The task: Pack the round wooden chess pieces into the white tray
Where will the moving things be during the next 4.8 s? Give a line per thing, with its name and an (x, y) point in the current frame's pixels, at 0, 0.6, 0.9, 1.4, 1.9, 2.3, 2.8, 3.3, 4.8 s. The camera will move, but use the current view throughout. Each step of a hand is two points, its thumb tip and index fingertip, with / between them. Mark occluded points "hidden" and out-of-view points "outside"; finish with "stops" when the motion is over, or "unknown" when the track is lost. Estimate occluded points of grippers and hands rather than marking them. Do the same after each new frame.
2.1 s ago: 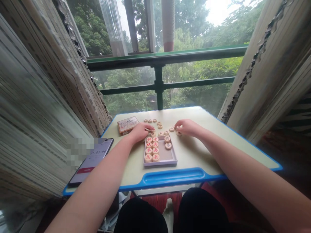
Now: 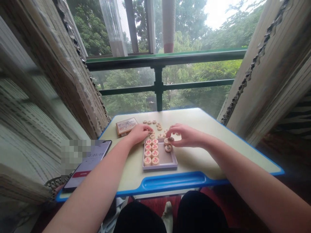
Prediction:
round wooden chess piece: (171, 140) (168, 146) stops
left hand: (149, 132)/(153, 131) (150, 131)/(153, 131) (150, 131)/(153, 131) (148, 131)/(153, 131) (152, 134)/(155, 132) (154, 132)/(155, 132) (150, 136)/(156, 130) (155, 130)/(157, 129) (155, 126)/(157, 128)
right hand: (172, 141)/(167, 139) (169, 149)/(167, 150) (169, 149)/(169, 149) (171, 131)/(170, 133) (176, 133)/(172, 132) (169, 132)/(162, 135) (168, 132)/(164, 131) (172, 128)/(168, 127) (169, 129)/(165, 129)

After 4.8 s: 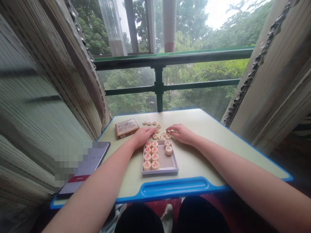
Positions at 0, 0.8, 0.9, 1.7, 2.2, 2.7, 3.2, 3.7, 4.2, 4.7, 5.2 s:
round wooden chess piece: (154, 124) (154, 124) (154, 124) (154, 124) (154, 124) (154, 124) (155, 122) (159, 125) (163, 131) stops
left hand: (155, 128)/(157, 130) (148, 126)/(151, 122) (140, 124)/(145, 118) (149, 134)/(152, 132) (152, 135)/(154, 132) (149, 131)/(152, 123) (142, 126)/(149, 122) (145, 126)/(151, 125) (158, 133)/(161, 127) (164, 134)/(165, 128) (163, 135)/(162, 130)
right hand: (170, 131)/(166, 131) (168, 129)/(165, 128) (167, 131)/(165, 129) (174, 131)/(167, 131) (174, 133)/(167, 130) (171, 131)/(164, 130) (154, 122)/(155, 121) (160, 125)/(159, 124) (166, 132)/(165, 131) (165, 129)/(166, 130) (163, 135)/(162, 131)

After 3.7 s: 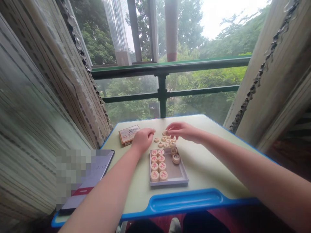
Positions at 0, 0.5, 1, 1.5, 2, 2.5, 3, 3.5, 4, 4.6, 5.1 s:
white tray: (168, 167) (168, 167) (168, 167) (168, 167) (168, 167) (168, 167) (168, 167) (170, 169) (167, 158) stops
round wooden chess piece: (166, 133) (170, 139) (172, 138) (170, 140) (174, 141) (181, 161) (177, 169) (178, 172) (175, 162) (176, 159) (174, 159)
left hand: (150, 134)/(156, 132) (165, 141)/(167, 135) (171, 142)/(171, 136) (171, 143)/(169, 139) (161, 141)/(163, 141) (156, 143)/(159, 145) (156, 143)/(159, 145) (152, 147)/(153, 150) (150, 142)/(150, 144) stops
right hand: (166, 133)/(166, 132) (173, 141)/(172, 139) (173, 138)/(172, 138) (170, 143)/(168, 139) (174, 142)/(173, 139) (182, 166)/(181, 160) (180, 175)/(179, 168) (191, 186)/(180, 164) (184, 170)/(174, 161) (181, 161)/(177, 161) (176, 157)/(178, 159)

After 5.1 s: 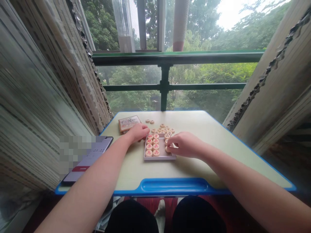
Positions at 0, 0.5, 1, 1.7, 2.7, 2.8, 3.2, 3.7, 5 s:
round wooden chess piece: hidden hidden hidden hidden (174, 131) (174, 131) (176, 128) (170, 147) (171, 149)
right hand: (170, 147)/(171, 149) (168, 149)/(168, 149) (170, 149)/(169, 149) (170, 149)/(169, 149) (174, 131)/(172, 125) (173, 131)/(172, 125) (175, 130)/(174, 128) (176, 149)/(169, 146) (172, 141)/(170, 142)

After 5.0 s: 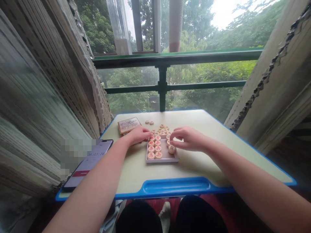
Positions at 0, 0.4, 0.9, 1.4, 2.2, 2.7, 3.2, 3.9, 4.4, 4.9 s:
left hand: (153, 135)/(152, 138) (153, 134)/(150, 138) (155, 126)/(156, 132) (155, 125)/(157, 132) (153, 125)/(155, 127) (154, 126)/(155, 127) (157, 125)/(160, 131) (156, 124)/(160, 132) (149, 128)/(152, 125) (155, 129)/(160, 130)
right hand: (172, 141)/(170, 142) (174, 130)/(167, 131) (173, 131)/(170, 131) (171, 128)/(167, 128) (174, 132)/(172, 132) (175, 133)/(172, 132) (169, 130)/(169, 131) (170, 131)/(171, 131) (174, 130)/(170, 130) (174, 129)/(171, 130)

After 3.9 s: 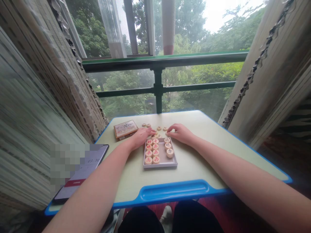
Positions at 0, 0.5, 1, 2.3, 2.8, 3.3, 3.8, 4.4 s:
left hand: (153, 127)/(157, 135) (146, 131)/(149, 128) (152, 132)/(157, 133) (152, 130)/(154, 135) (153, 130)/(154, 136) (153, 131)/(155, 136) (152, 135)/(154, 134) (148, 136)/(152, 135)

